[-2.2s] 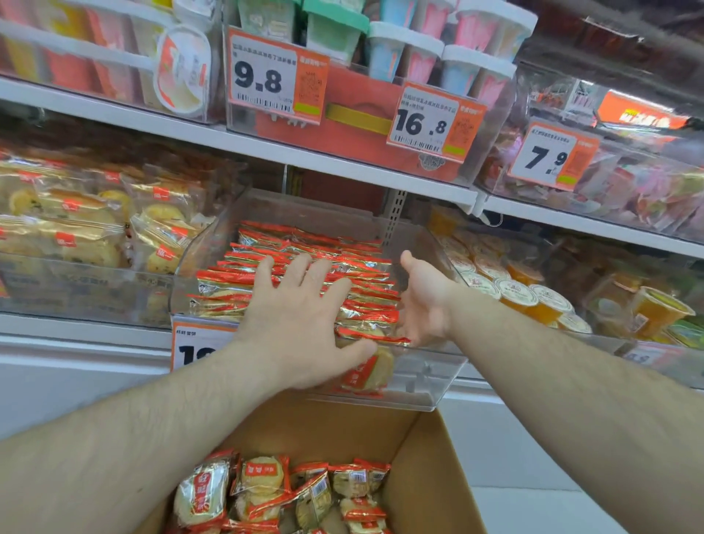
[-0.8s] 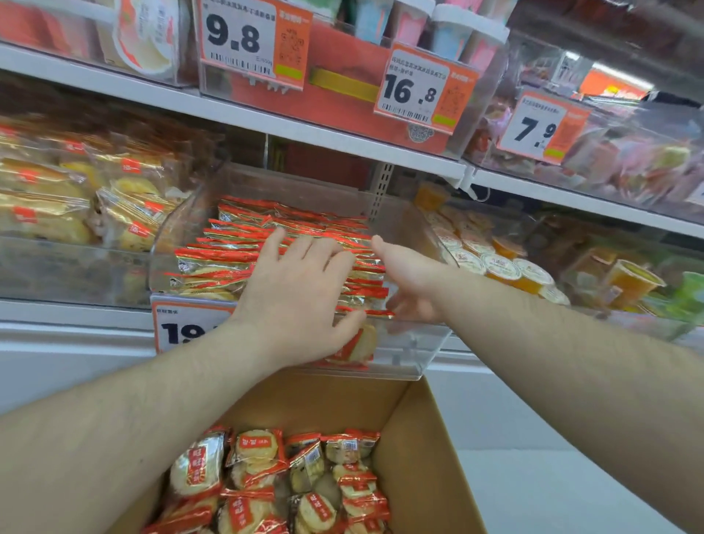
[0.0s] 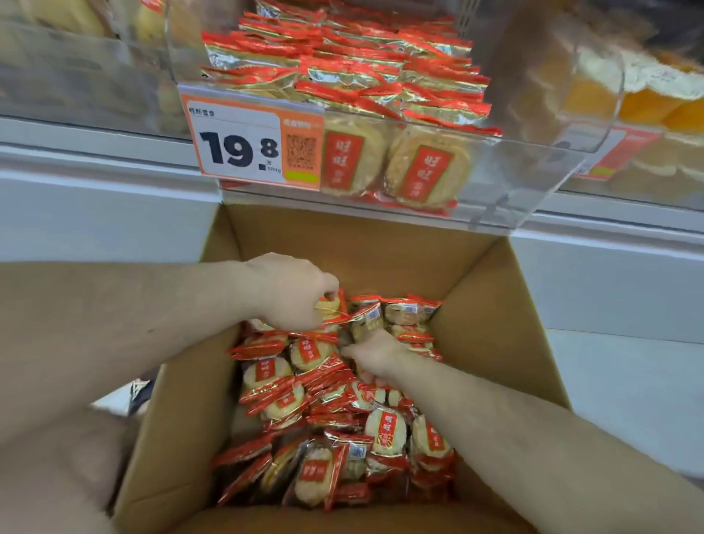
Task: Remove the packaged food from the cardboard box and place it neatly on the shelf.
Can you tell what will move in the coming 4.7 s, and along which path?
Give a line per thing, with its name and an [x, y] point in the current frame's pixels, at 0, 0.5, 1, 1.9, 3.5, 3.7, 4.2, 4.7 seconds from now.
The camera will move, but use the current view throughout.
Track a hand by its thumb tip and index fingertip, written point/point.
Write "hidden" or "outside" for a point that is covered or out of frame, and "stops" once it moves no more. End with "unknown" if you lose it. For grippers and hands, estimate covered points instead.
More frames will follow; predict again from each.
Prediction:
red-edged rice cracker packet: hidden [338, 363] [305, 281] [292, 302] [478, 273] [541, 148] outside hidden
red-edged rice cracker packet: hidden hidden hidden [364, 306] [511, 234] [585, 101] outside hidden
right hand: [341, 345]/[357, 360] [368, 365]/[363, 365] [356, 295]/[343, 304] [396, 308]/[384, 300] [445, 305]/[460, 158] [508, 186]/[533, 116] outside [474, 9]/[476, 2]

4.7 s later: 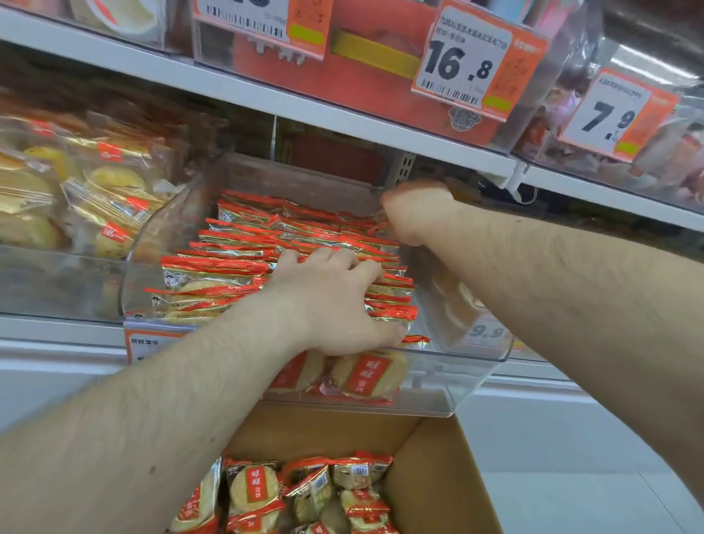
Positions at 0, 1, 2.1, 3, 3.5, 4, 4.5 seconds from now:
left hand: [410, 322]/[384, 268] [410, 323]/[386, 269] [447, 376]/[442, 332] unknown
right hand: [397, 220]/[399, 214] [415, 235]/[412, 231] [455, 334]/[438, 337] outside outside outside outside

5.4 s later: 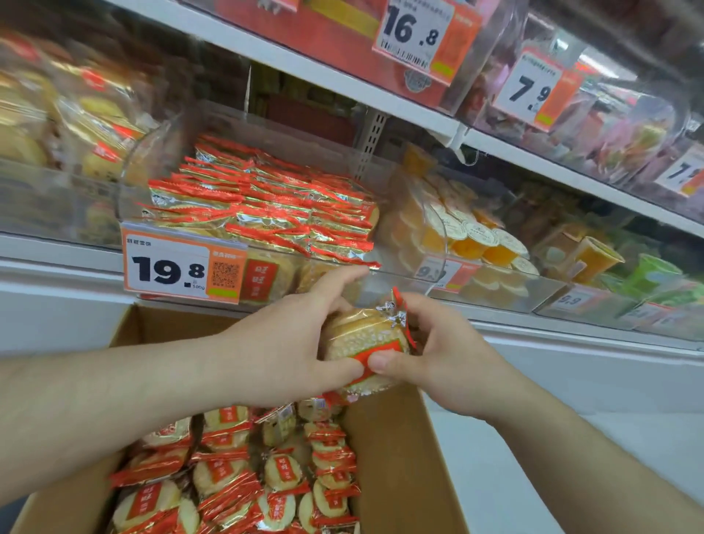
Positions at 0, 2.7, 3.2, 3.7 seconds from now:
right hand: [366, 360]/[363, 320] [370, 223]/[354, 180] [374, 212]/[375, 210] [387, 226]/[376, 230]

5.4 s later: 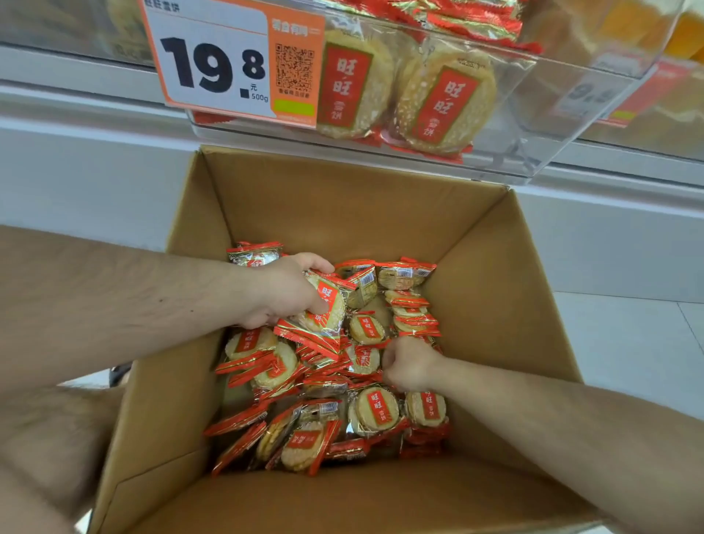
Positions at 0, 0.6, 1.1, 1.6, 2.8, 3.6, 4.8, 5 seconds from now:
red-edged rice cracker packet: [321, 306] [332, 305] [375, 249] [457, 234] outside outside hidden hidden
red-edged rice cracker packet: [376, 408] [390, 413] [452, 310] [486, 220] outside outside outside hidden
left hand: [329, 310]/[340, 271] [321, 319]/[353, 264] [358, 268]/[390, 198] [489, 249]/[477, 180] [430, 91]/outside [384, 136]/[425, 55] [374, 148]/[423, 59] [382, 147]/[422, 61]
right hand: [388, 373]/[388, 372] [383, 408]/[407, 386] [456, 301]/[482, 314] [477, 219]/[521, 242] outside outside outside outside/[516, 27]

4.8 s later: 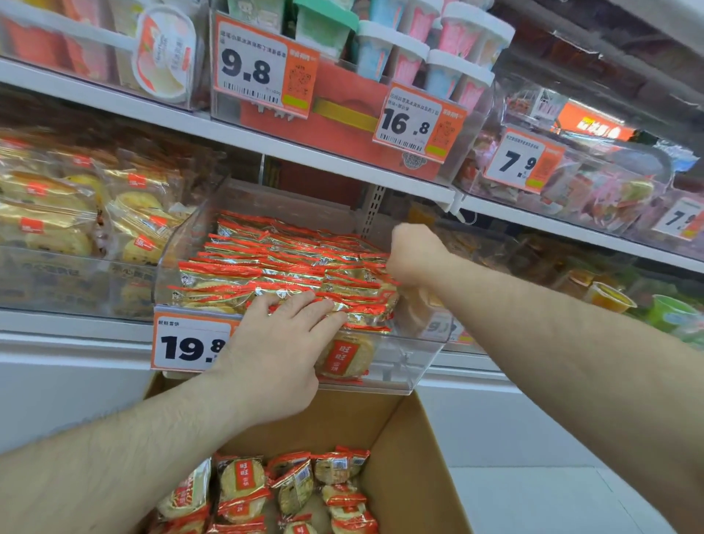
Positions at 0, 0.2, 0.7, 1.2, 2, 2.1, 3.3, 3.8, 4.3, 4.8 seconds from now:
red-edged rice cracker packet: hidden hidden hidden hidden hidden hidden [264, 527] [286, 509] [312, 488] [350, 461]
red-edged rice cracker packet: outside outside outside outside outside outside outside outside [369, 526] [380, 477]
left hand: [296, 387]/[327, 329] [302, 384]/[327, 329] [299, 380]/[325, 327] [302, 373]/[327, 322] [339, 454]/[357, 422] [323, 492]/[337, 462] outside/[269, 483] unknown
right hand: [399, 265]/[399, 265] [383, 263]/[384, 301] [354, 258]/[347, 284] [346, 249]/[346, 282] [374, 420]/[380, 431] [348, 492]/[354, 501] outside outside [342, 467]/[351, 472] [356, 417]/[381, 398]

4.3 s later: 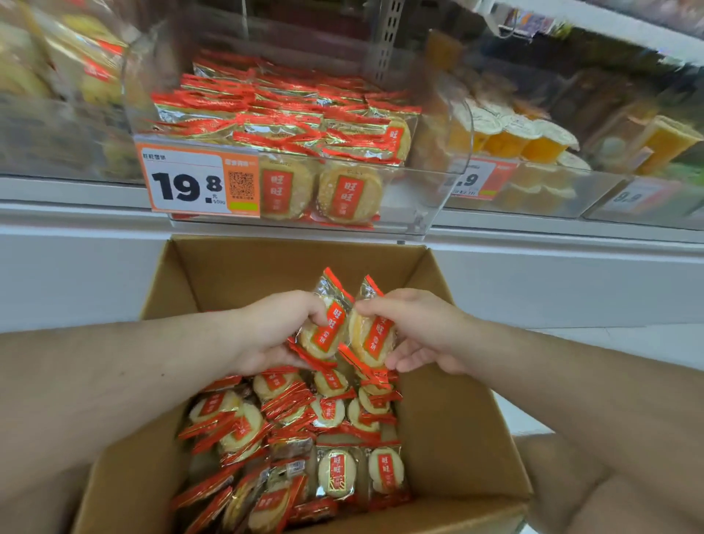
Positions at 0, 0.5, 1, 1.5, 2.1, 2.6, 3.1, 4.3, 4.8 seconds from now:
red-edged rice cracker packet: [326, 324] [359, 296] [384, 230] [436, 53] [399, 112] [396, 151] [396, 150] [399, 139] [399, 139]
red-edged rice cracker packet: [373, 333] [385, 280] [417, 202] [444, 23] [401, 101] [398, 146] stops
left hand: [327, 323]/[344, 324] [379, 309]/[375, 280] [392, 268]/[399, 227] [314, 221]/[329, 163] [302, 225]/[331, 165] [300, 230]/[331, 165] [299, 228]/[330, 165] [322, 329]/[343, 312] unknown
right hand: [352, 305]/[363, 313] [361, 251]/[391, 245] [375, 261]/[387, 214] [447, 59]/[452, 16] [401, 118]/[391, 78] [390, 160]/[402, 126] [399, 117]/[395, 131] [384, 301]/[381, 308] [290, 380]/[310, 394]

